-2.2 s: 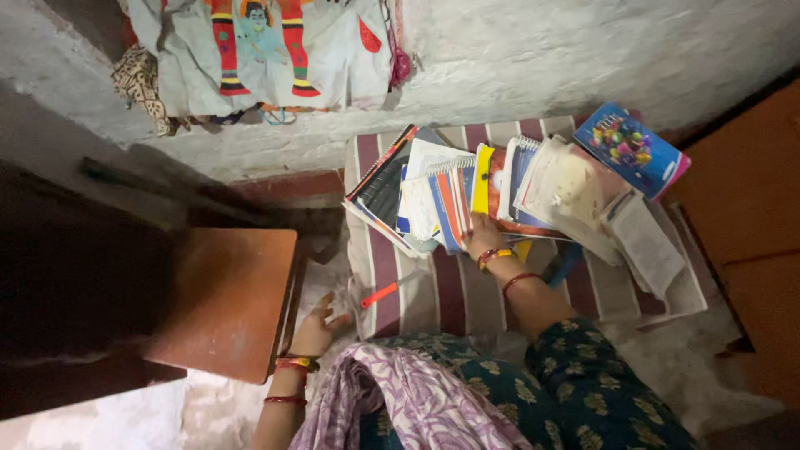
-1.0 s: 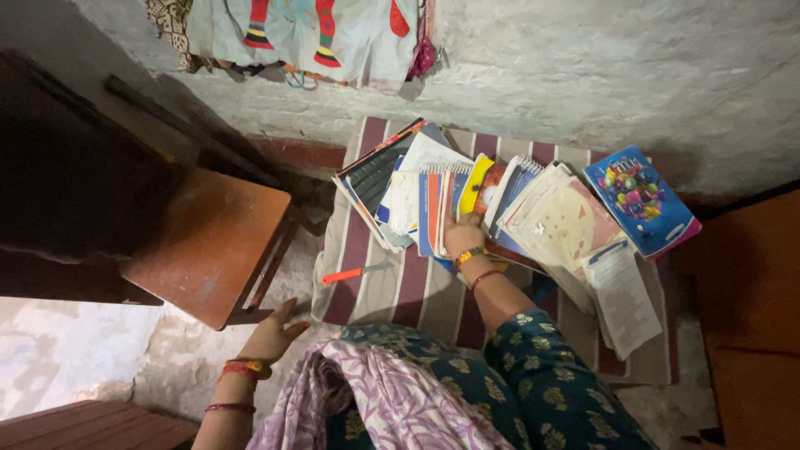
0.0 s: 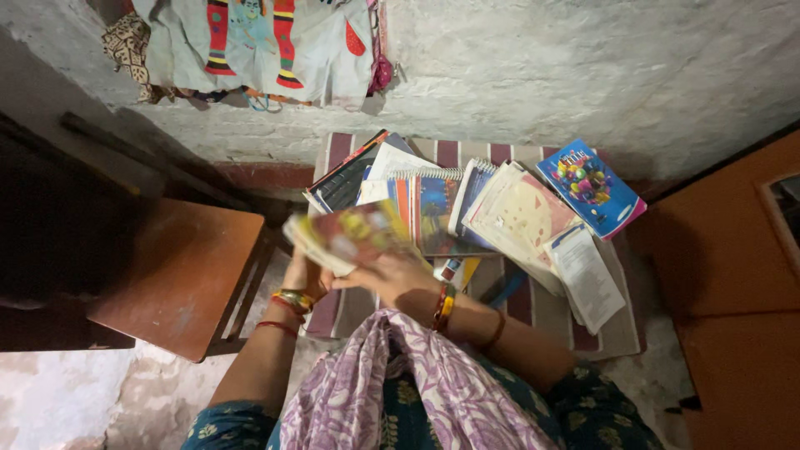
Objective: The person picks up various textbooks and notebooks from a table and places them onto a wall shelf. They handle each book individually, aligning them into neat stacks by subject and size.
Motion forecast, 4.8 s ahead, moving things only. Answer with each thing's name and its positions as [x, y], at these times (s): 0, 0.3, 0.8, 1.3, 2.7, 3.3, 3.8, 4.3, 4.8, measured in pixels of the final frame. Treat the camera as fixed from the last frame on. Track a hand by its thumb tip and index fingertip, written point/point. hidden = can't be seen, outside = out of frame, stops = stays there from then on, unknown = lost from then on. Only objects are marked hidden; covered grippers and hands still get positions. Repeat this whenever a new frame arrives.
yellow-edged sports ball notebook: [350, 235] [332, 236] [334, 211] [312, 195] [168, 158] [141, 141] [77, 64] outside outside
left hand: [295, 235]/[343, 237] [289, 247]/[306, 237] [290, 258]/[293, 217] [257, 239]/[264, 193] [112, 237]/[96, 184] [83, 214]/[69, 162] outside outside [3, 166]/[17, 142]
right hand: [367, 284]/[347, 284] [378, 304]/[359, 294] [405, 244]/[388, 242] [349, 249]/[351, 218] [216, 205]/[219, 162] [193, 194]/[191, 148] [118, 134]/[118, 86] [126, 62]/[123, 12] outside

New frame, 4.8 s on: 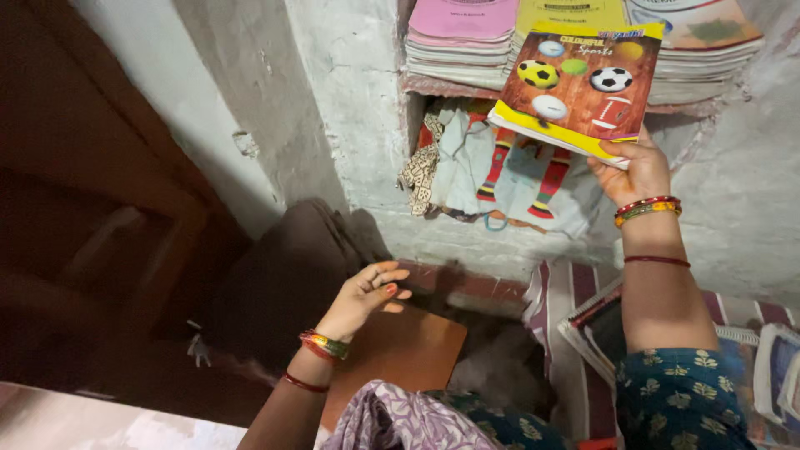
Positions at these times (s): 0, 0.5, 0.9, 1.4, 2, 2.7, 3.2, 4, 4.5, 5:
yellow-edged sports ball notebook: [580, 90] [581, 35] [565, 22] [574, 9] [599, 2] [590, 19] stops
spiral notebook with cityscape cover: [740, 387] [740, 387] [740, 387] [740, 387] [740, 387] [740, 387] [740, 387] [740, 387] [740, 387] [723, 388]
left hand: [391, 288]/[398, 265] [425, 243]/[431, 224] [427, 226]/[431, 211] [486, 177]/[494, 162] [480, 204]/[487, 192] [427, 263]/[436, 249] [471, 320]/[484, 307] [559, 404]/[568, 396] [641, 444]/[638, 431] [642, 449]/[635, 436]
right hand: [608, 142]/[617, 104] [627, 64]/[628, 45] [608, 40]/[612, 39] [571, 33]/[594, 10] [537, 54]/[543, 30] [475, 226]/[480, 199] [528, 315]/[536, 286] [655, 428]/[674, 412] [710, 433]/[747, 420] [687, 428]/[715, 400]

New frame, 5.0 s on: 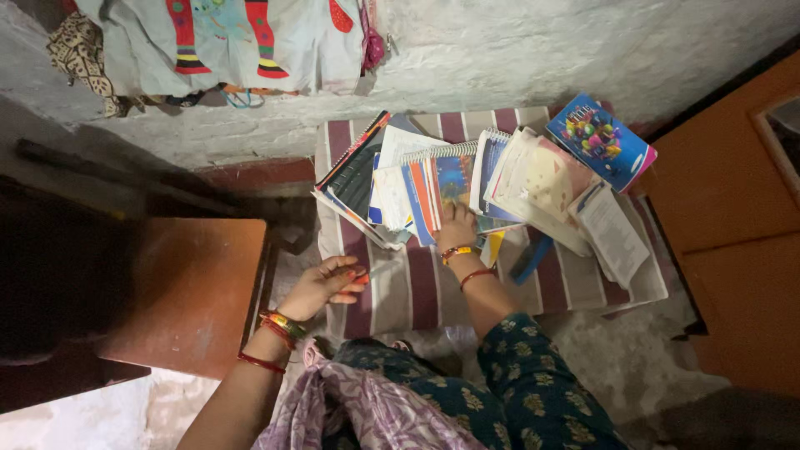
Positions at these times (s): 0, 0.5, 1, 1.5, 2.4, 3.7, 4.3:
spiral notebook with cityscape cover: [456, 190] [463, 184] [438, 196] [426, 201] [428, 229] [186, 202] [61, 97]
left hand: [349, 273]/[356, 262] [334, 282]/[341, 270] [380, 240]/[387, 238] [367, 274]/[369, 271] [339, 286]/[333, 275] [120, 215]/[127, 203] [25, 163]/[5, 103]
right hand: [434, 233]/[451, 202] [455, 210]/[463, 200] [403, 216]/[406, 210] [434, 202]/[449, 160] [423, 213]/[419, 200] [243, 207]/[239, 194] [129, 126]/[107, 75]

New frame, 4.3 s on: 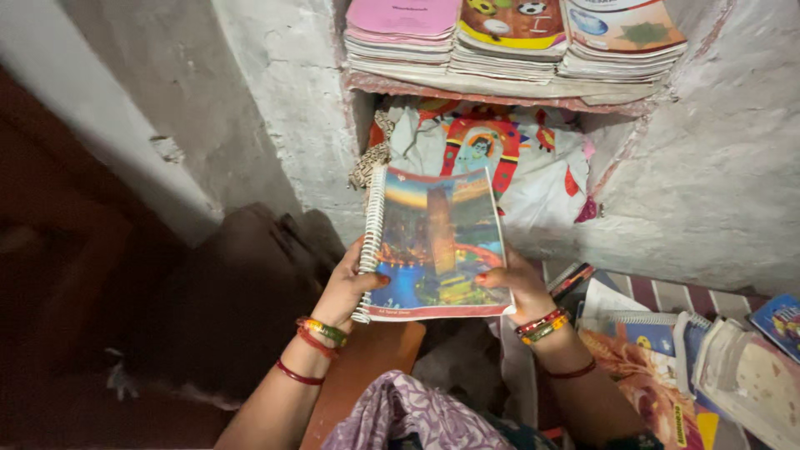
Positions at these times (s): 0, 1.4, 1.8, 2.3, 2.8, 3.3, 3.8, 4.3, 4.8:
spiral notebook with cityscape cover: [438, 244] [605, 22] [619, 21] stops
left hand: [384, 281]/[380, 232] [576, 76]/[577, 49] [578, 73]/[580, 48] [563, 124]/[570, 76] [439, 236]/[428, 202] [449, 351]/[446, 311] [488, 410]/[474, 379] outside/[482, 411] outside
right hand: [484, 278]/[467, 233] [641, 64]/[668, 45] [647, 70]/[677, 54] [625, 92]/[676, 75] [493, 217]/[519, 192] [532, 369]/[554, 342] [574, 407]/[578, 391] [618, 343]/[611, 320] [600, 332]/[594, 322]

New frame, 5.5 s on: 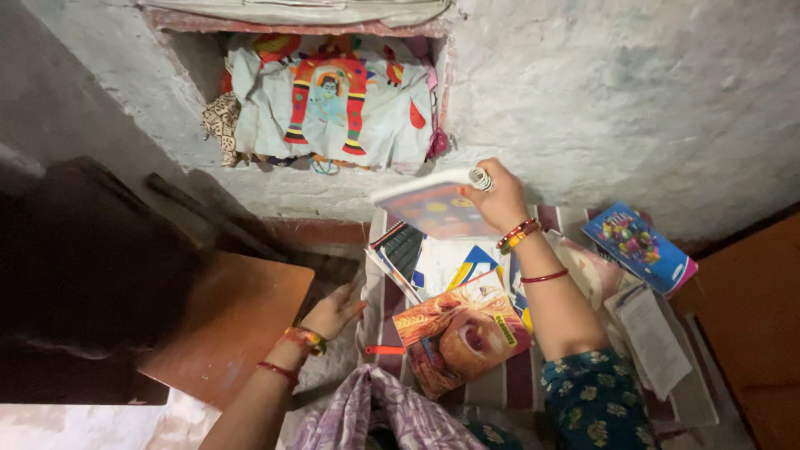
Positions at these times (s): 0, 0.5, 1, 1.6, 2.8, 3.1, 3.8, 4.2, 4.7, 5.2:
blue and orange emoji spiral notebook: [438, 207] [363, 190] [304, 203] [220, 223] [180, 230] [130, 120] outside outside outside outside
left hand: [361, 306]/[351, 284] [351, 294]/[370, 298] [251, 257]/[244, 236] [91, 218]/[76, 172] [128, 258]/[140, 245] [82, 156]/[84, 133] [170, 44]/[166, 31] [189, 20]/outside outside [207, 186]/[189, 156]
right hand: [462, 189]/[478, 175] [410, 158]/[427, 151] [371, 211]/[381, 187] [312, 212]/[285, 203] [233, 249]/[231, 236] [205, 145]/[196, 116] outside outside outside [205, 66]/[203, 51]

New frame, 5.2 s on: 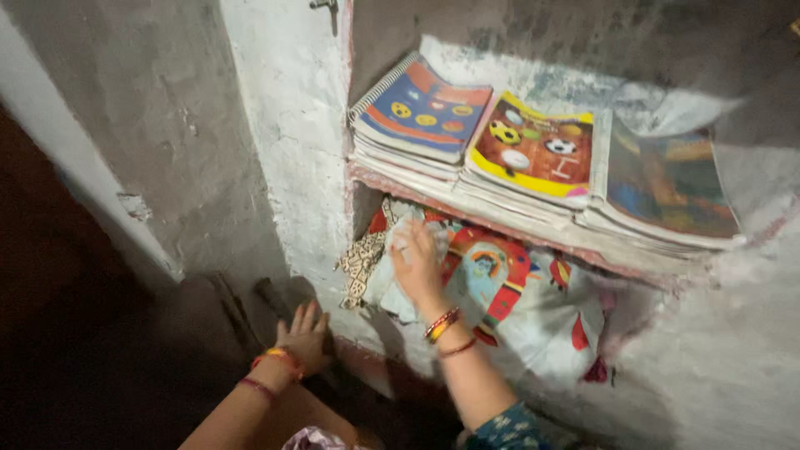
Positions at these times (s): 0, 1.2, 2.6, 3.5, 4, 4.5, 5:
left hand: [332, 360]/[323, 313] outside outside outside outside outside outside
right hand: [393, 247]/[397, 234] outside outside outside outside outside outside

